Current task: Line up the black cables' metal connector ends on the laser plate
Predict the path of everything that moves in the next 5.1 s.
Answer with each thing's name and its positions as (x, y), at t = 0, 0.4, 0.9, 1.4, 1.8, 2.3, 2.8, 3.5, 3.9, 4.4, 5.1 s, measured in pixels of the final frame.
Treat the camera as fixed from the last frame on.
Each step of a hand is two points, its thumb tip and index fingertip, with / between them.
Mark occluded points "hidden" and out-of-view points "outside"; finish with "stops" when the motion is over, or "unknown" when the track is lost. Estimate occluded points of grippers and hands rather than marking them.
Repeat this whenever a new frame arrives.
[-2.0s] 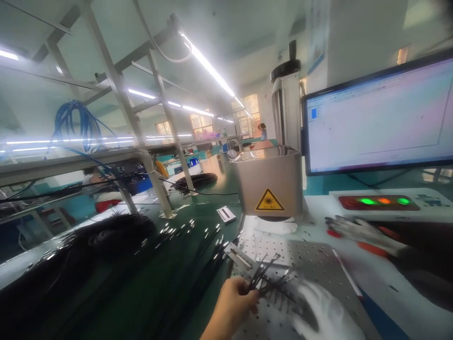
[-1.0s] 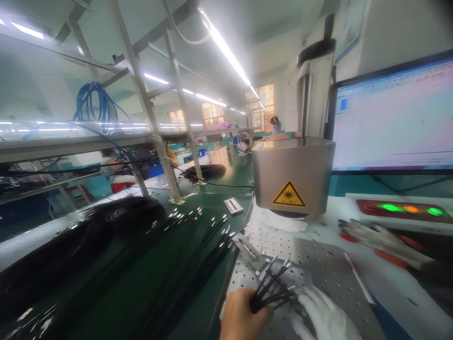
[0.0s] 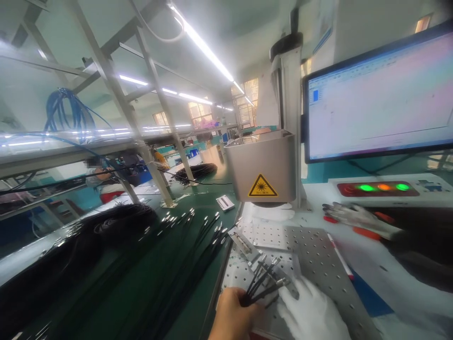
bunch of black cables with metal connectors: (256, 288) (261, 293) (255, 280) (254, 276) (267, 287) (264, 286) (263, 284) (260, 275) (260, 275) (258, 274) (263, 275)
left hand: (261, 307)/(254, 312) (264, 314)/(254, 316) (255, 292)/(249, 294) (253, 293)/(250, 296) (253, 309)/(255, 308) (254, 310)/(251, 307) (261, 305)/(252, 303) (257, 289)/(253, 290) (256, 287)/(253, 290) (256, 285)/(253, 292) (262, 290)/(259, 291)
right hand: (288, 298)/(281, 289) (289, 297)/(287, 291) (288, 297)/(282, 289) (288, 297)/(282, 289) (287, 298)/(282, 290) (290, 300)/(280, 290) (273, 293)/(271, 277) (290, 296)/(276, 287) (289, 295)/(276, 287) (291, 298)/(276, 288) (287, 296)/(274, 286)

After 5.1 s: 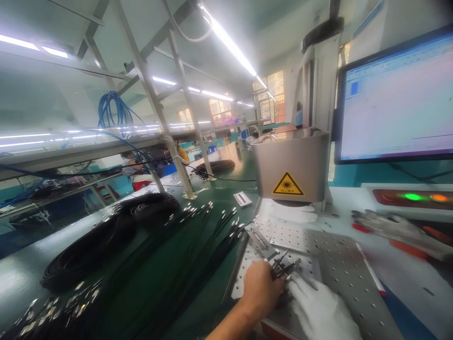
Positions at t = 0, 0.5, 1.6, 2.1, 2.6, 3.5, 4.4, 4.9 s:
bunch of black cables with metal connectors: (279, 271) (275, 268) (292, 279) (280, 270) (292, 285) (298, 282) (267, 280) (273, 281)
left hand: (277, 284)/(273, 285) (274, 276)/(273, 282) (282, 290)/(286, 281) (274, 284)/(276, 289) (282, 312)/(286, 305) (287, 306)/(293, 300) (264, 279)/(263, 288) (266, 281)/(264, 290)
right hand: (303, 296)/(289, 284) (303, 295)/(286, 280) (303, 291)/(289, 284) (301, 296)/(285, 277) (305, 300)/(296, 283) (308, 301)/(298, 290) unknown

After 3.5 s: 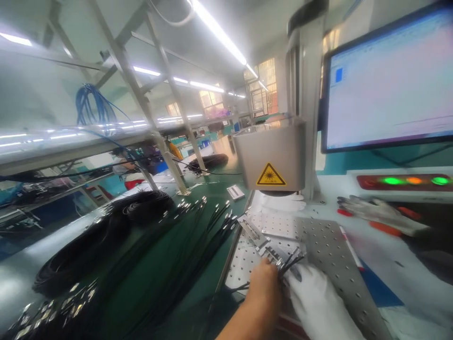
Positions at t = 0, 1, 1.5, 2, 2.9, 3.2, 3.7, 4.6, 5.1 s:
bunch of black cables with metal connectors: (286, 266) (257, 267) (262, 268) (263, 269) (256, 274) (256, 277) (261, 276) (266, 275) (258, 274)
left hand: (275, 288)/(281, 282) (254, 266)/(253, 275) (256, 268)/(254, 276) (255, 271)/(253, 276) (257, 258)/(252, 262) (249, 255)/(248, 263) (251, 269)/(249, 275) (261, 265)/(253, 269) (248, 253)/(249, 253)

